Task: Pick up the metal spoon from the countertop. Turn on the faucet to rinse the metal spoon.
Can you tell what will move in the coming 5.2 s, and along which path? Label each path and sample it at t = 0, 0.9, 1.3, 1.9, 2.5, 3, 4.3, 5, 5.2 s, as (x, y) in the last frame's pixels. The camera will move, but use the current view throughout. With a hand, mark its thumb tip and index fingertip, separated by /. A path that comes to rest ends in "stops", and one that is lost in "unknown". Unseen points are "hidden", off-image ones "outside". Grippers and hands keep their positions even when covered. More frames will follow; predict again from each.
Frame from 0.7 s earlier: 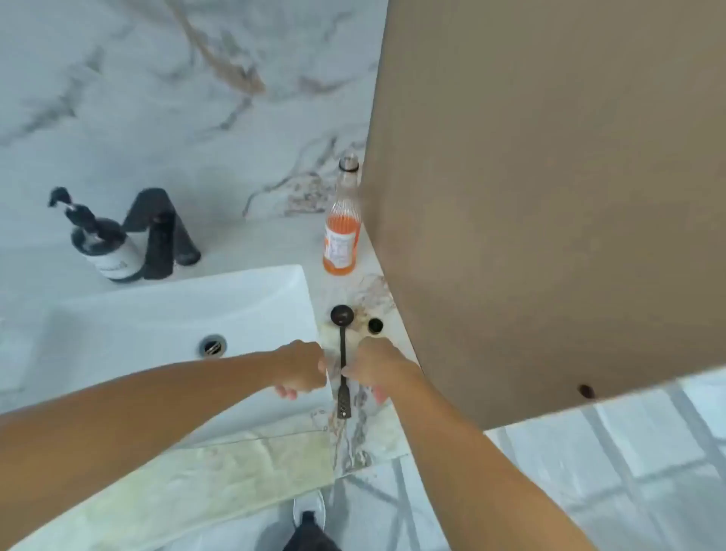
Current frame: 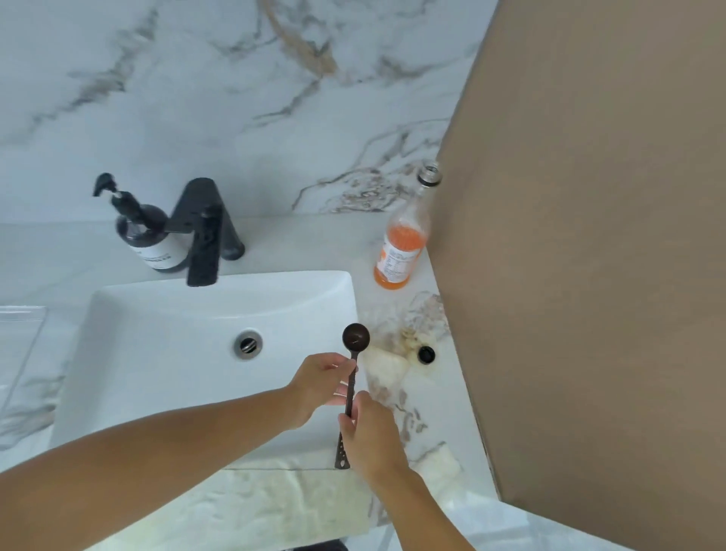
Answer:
dark metal long-handled spoon: (351, 394) (215, 373) (201, 354) (193, 347) (242, 330) (258, 327) (244, 325) (205, 371) (204, 362)
left hand: (353, 364)/(355, 376) (223, 339)/(231, 348) (214, 318)/(221, 328) (211, 300)/(210, 314) (211, 301)/(223, 295) (198, 315)/(218, 310) (223, 301)/(229, 305) (226, 325)/(213, 336) (226, 315)/(222, 332)
right hand: (345, 408)/(354, 415) (173, 195)/(170, 206) (213, 307)/(213, 315) (221, 311)/(210, 308) (228, 327)/(230, 347) (233, 312)/(254, 341) (242, 315)/(248, 352) (218, 312)/(215, 310) (222, 318)/(214, 312)

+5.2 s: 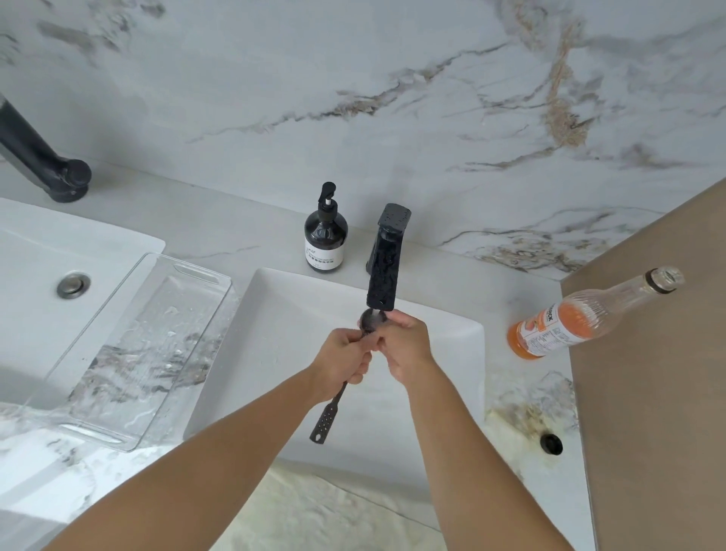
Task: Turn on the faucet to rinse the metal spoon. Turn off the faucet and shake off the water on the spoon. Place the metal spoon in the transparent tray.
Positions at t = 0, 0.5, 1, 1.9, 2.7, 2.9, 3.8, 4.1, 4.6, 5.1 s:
dark metal long-handled spoon: (347, 376) (344, 380) (346, 379) (397, 390) (460, 338) (500, 326) (407, 325) (343, 320) (194, 328) (140, 344)
left hand: (376, 337)/(373, 354) (367, 343)/(378, 360) (356, 343)/(373, 353) (420, 333)/(423, 371) (433, 307)/(447, 374) (476, 328)/(442, 384) (396, 369)/(397, 389) (326, 356)/(335, 371) (175, 362)/(166, 366) (131, 367)/(133, 380)
right hand: (371, 338)/(365, 330) (376, 334)/(372, 328) (410, 280)/(390, 231) (419, 329)/(413, 292) (538, 216)/(462, 313) (624, 202)/(540, 283) (408, 304)/(396, 308) (335, 297)/(356, 317) (207, 307)/(207, 310) (146, 329)/(154, 323)

